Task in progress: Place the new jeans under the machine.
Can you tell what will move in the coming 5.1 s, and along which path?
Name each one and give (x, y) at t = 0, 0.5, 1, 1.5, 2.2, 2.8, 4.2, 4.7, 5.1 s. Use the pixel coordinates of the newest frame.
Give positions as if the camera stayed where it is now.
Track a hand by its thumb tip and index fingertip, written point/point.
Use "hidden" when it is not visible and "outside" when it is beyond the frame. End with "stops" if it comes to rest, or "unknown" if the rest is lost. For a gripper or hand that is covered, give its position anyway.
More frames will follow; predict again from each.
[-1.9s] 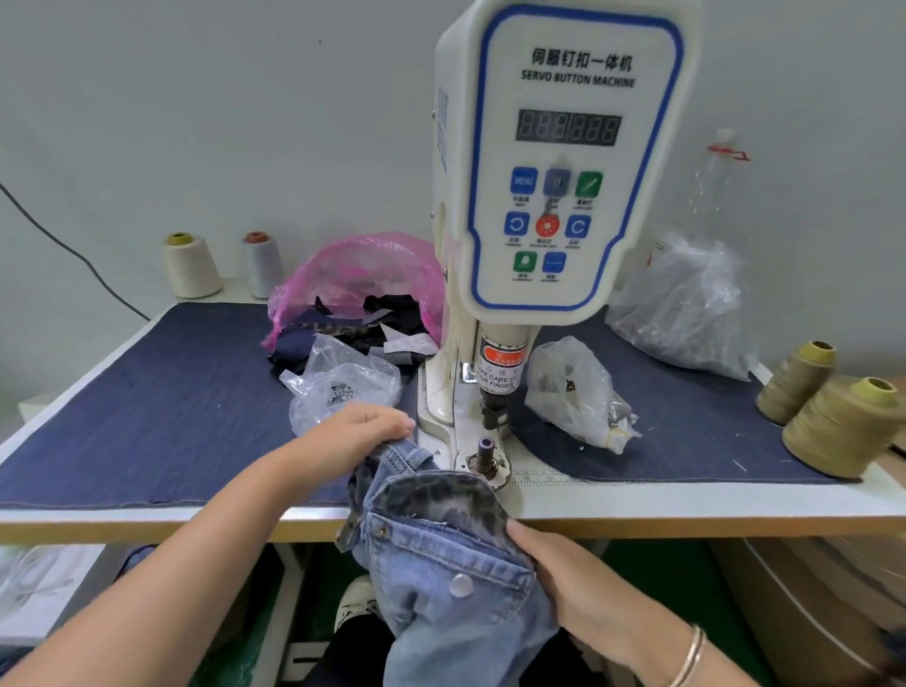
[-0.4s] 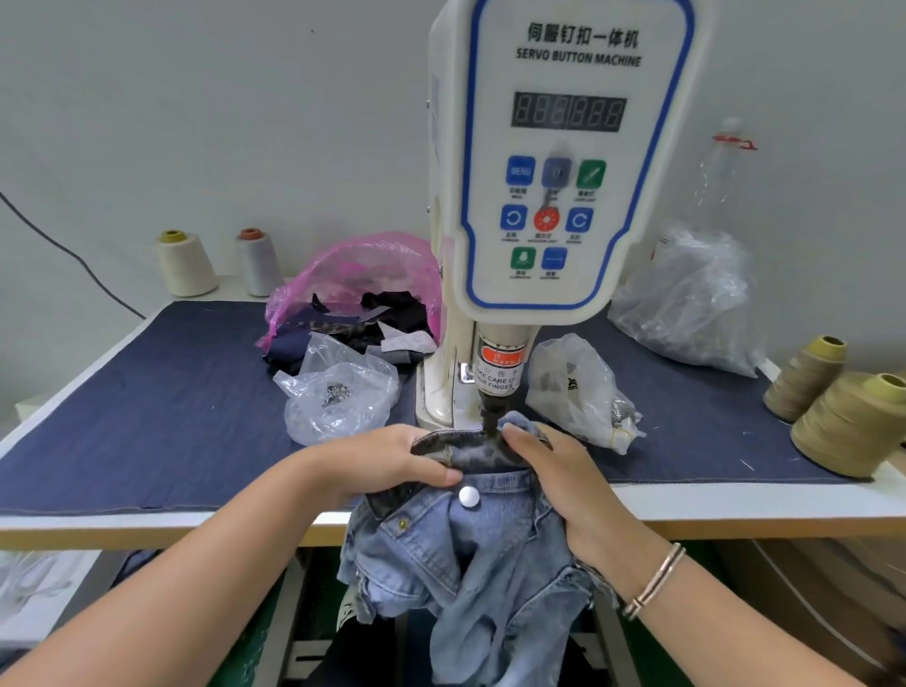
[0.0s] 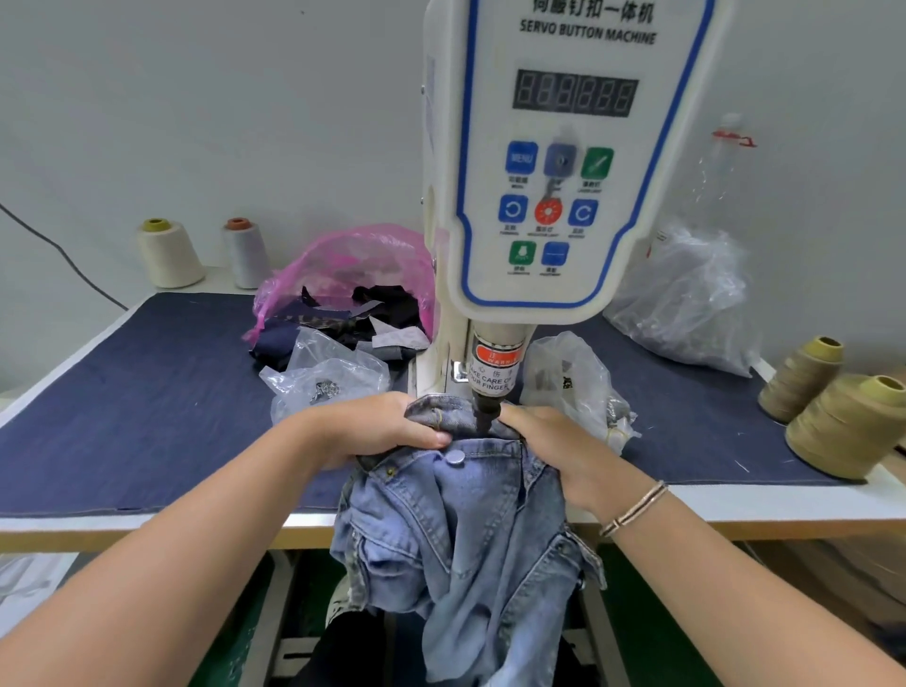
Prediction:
blue jeans with camouflage pocket flaps: (467, 535) (458, 534) (458, 528) (464, 527) (457, 534) (456, 532) (446, 526) (417, 573) (471, 515)
left hand: (452, 440)/(453, 435) (436, 450)/(451, 435) (451, 431)/(453, 429) (457, 425)/(468, 425) (452, 428)/(440, 402) (450, 434)/(442, 406) (382, 407)/(390, 427) (280, 300)/(185, 321) (274, 421)/(192, 412)
right hand: (482, 403)/(471, 428) (482, 402)/(501, 427) (491, 382)/(499, 422) (483, 410)/(480, 406) (481, 408)/(476, 403) (480, 407)/(474, 403) (513, 519)/(493, 483) (610, 600)/(611, 573) (688, 379)/(705, 395)

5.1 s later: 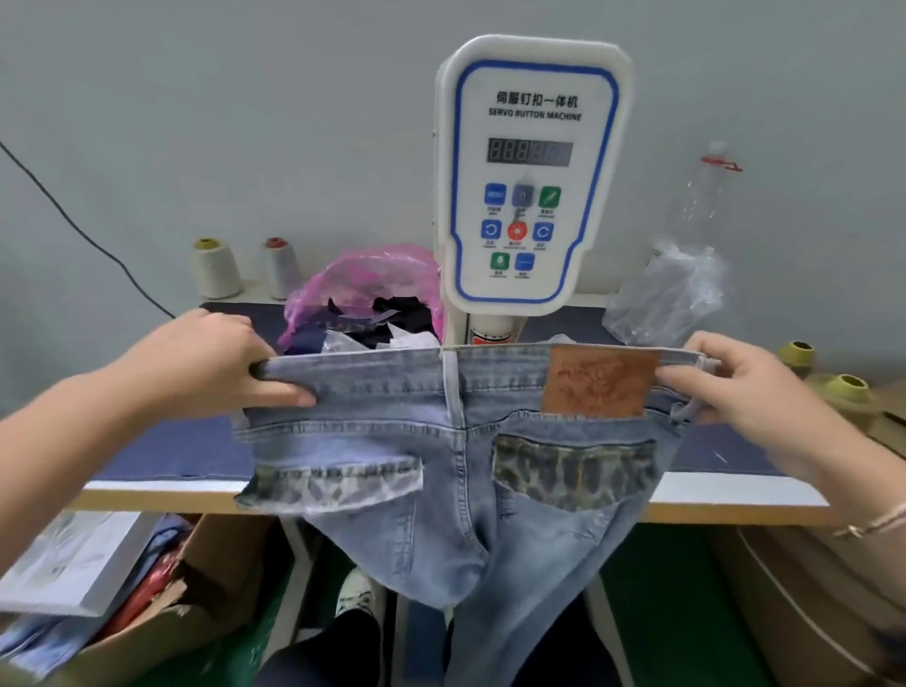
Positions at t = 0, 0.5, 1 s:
blue jeans with camouflage pocket flaps: (467, 475) (471, 516) (471, 475)
left hand: (313, 393)/(248, 388) (552, 395)/(543, 361) (445, 380)/(466, 311)
right hand: (652, 369)/(668, 383) (511, 359)/(476, 378) (504, 478)/(516, 370)

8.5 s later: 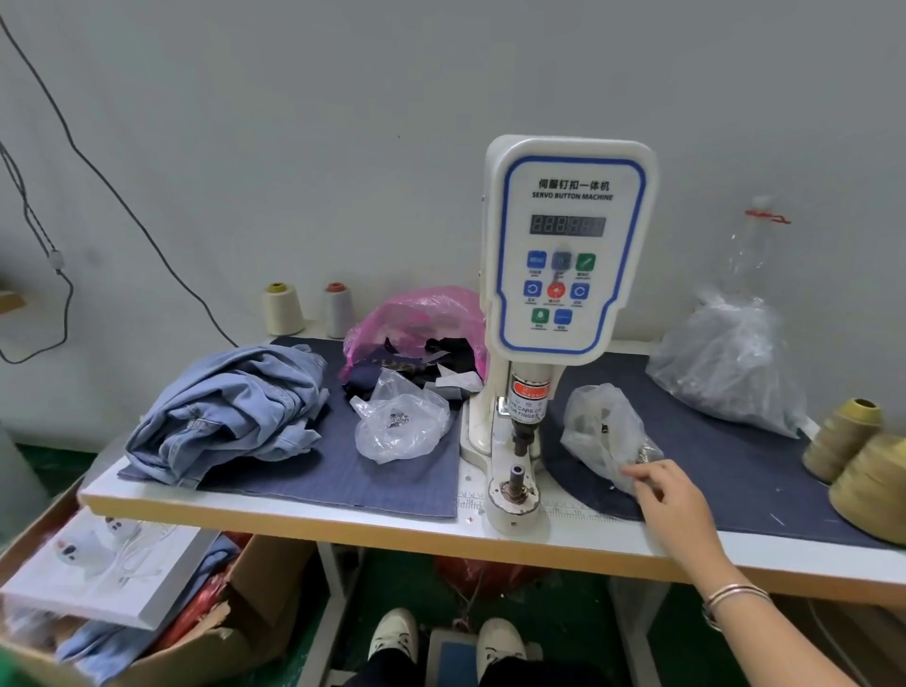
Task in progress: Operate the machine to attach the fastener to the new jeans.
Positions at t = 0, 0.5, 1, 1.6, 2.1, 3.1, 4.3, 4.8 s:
plain light blue jeans: hidden hidden (369, 510) (530, 583) (461, 562) (453, 542) (431, 566) (425, 562)
right hand: (636, 479)/(619, 471) (499, 607)/(493, 482) (516, 535)/(487, 497) (485, 526)/(466, 524) (622, 428)/(618, 446) (605, 419)/(603, 432) (502, 507)/(471, 485) (405, 409)/(404, 407)

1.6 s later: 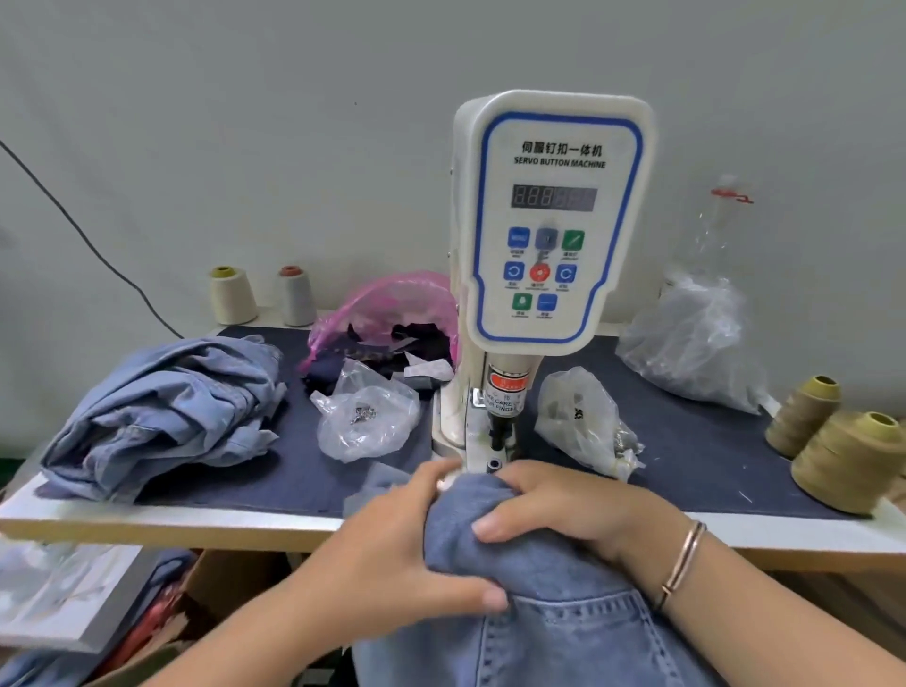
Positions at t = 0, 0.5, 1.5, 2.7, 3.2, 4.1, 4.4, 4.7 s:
plain light blue jeans: (517, 595) (438, 566) (430, 544) (406, 572) (400, 567) (383, 560) stops
left hand: (508, 617)/(488, 466) (393, 474)/(398, 459) (388, 485)/(393, 473) (396, 509)/(394, 499) (397, 506)/(397, 500) (400, 509)/(400, 509) stops
right hand: (467, 536)/(444, 533) (599, 414)/(594, 432) (582, 405)/(580, 419) (481, 507)/(448, 484) (372, 402)/(372, 400) (381, 405)/(371, 399) (383, 403)/(374, 399) (394, 404)/(384, 398)

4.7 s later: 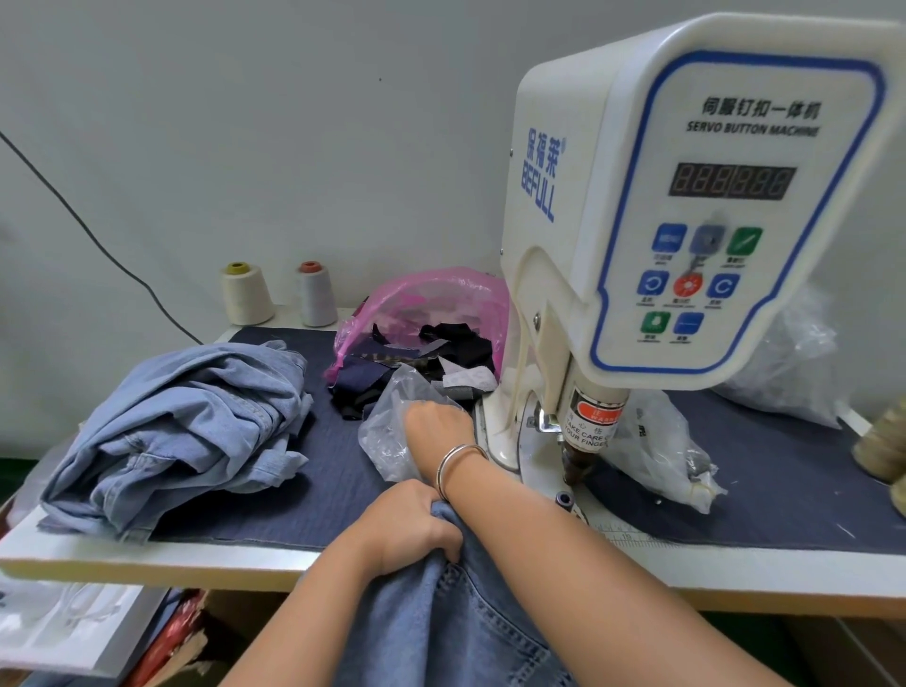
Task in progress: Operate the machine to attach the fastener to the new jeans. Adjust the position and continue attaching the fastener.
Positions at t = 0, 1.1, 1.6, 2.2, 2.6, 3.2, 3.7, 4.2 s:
plain light blue jeans: (439, 616) (445, 620) (443, 617) (441, 616) (444, 611) (443, 605) (436, 597) (431, 608)
left hand: (455, 553)/(453, 550) (457, 560)/(446, 553) (453, 560)/(451, 551) (454, 560)/(451, 547) (452, 556)/(458, 548) (450, 556)/(462, 528) (416, 480)/(429, 482) (446, 478)/(439, 493)
right hand: (434, 418)/(421, 410) (410, 431)/(409, 435) (408, 431)/(407, 438) (413, 438)/(414, 444) (421, 423)/(414, 430) (423, 412)/(418, 422) (445, 471)/(439, 480) (442, 476)/(440, 485)

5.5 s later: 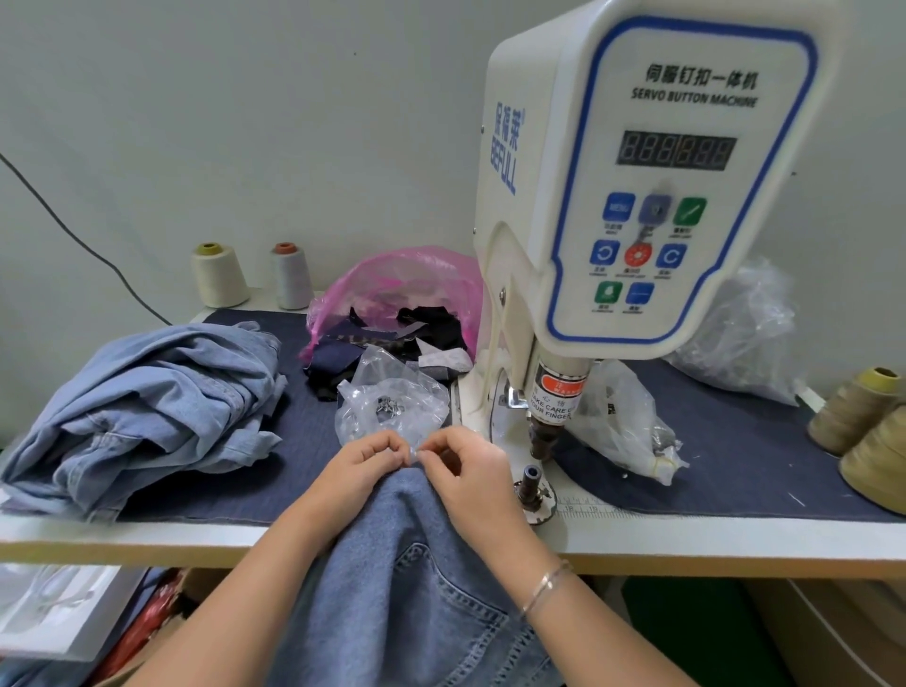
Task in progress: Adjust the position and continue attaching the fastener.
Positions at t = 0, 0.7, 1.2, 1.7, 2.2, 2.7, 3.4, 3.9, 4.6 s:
plain light blue jeans: (408, 592) (411, 595) (413, 596) (407, 599) (422, 605) (459, 660) (628, 613) (617, 635) (582, 652)
small metal fastener: (415, 452) (529, 467) stops
left hand: (410, 455)/(413, 469) (404, 460)/(408, 474) (404, 460)/(409, 474) (400, 449)/(410, 461) (381, 439)/(392, 451) (529, 461)/(552, 404) (554, 407)/(505, 409) (513, 431)/(498, 447) (506, 614)/(533, 579)
right hand: (422, 453)/(419, 457) (529, 467)/(534, 476) (536, 476)/(528, 469) (548, 616)/(552, 645) (538, 572)/(528, 595) (494, 431)/(487, 417) (745, 434)/(758, 415) (691, 576)/(623, 528) outside/(559, 634)

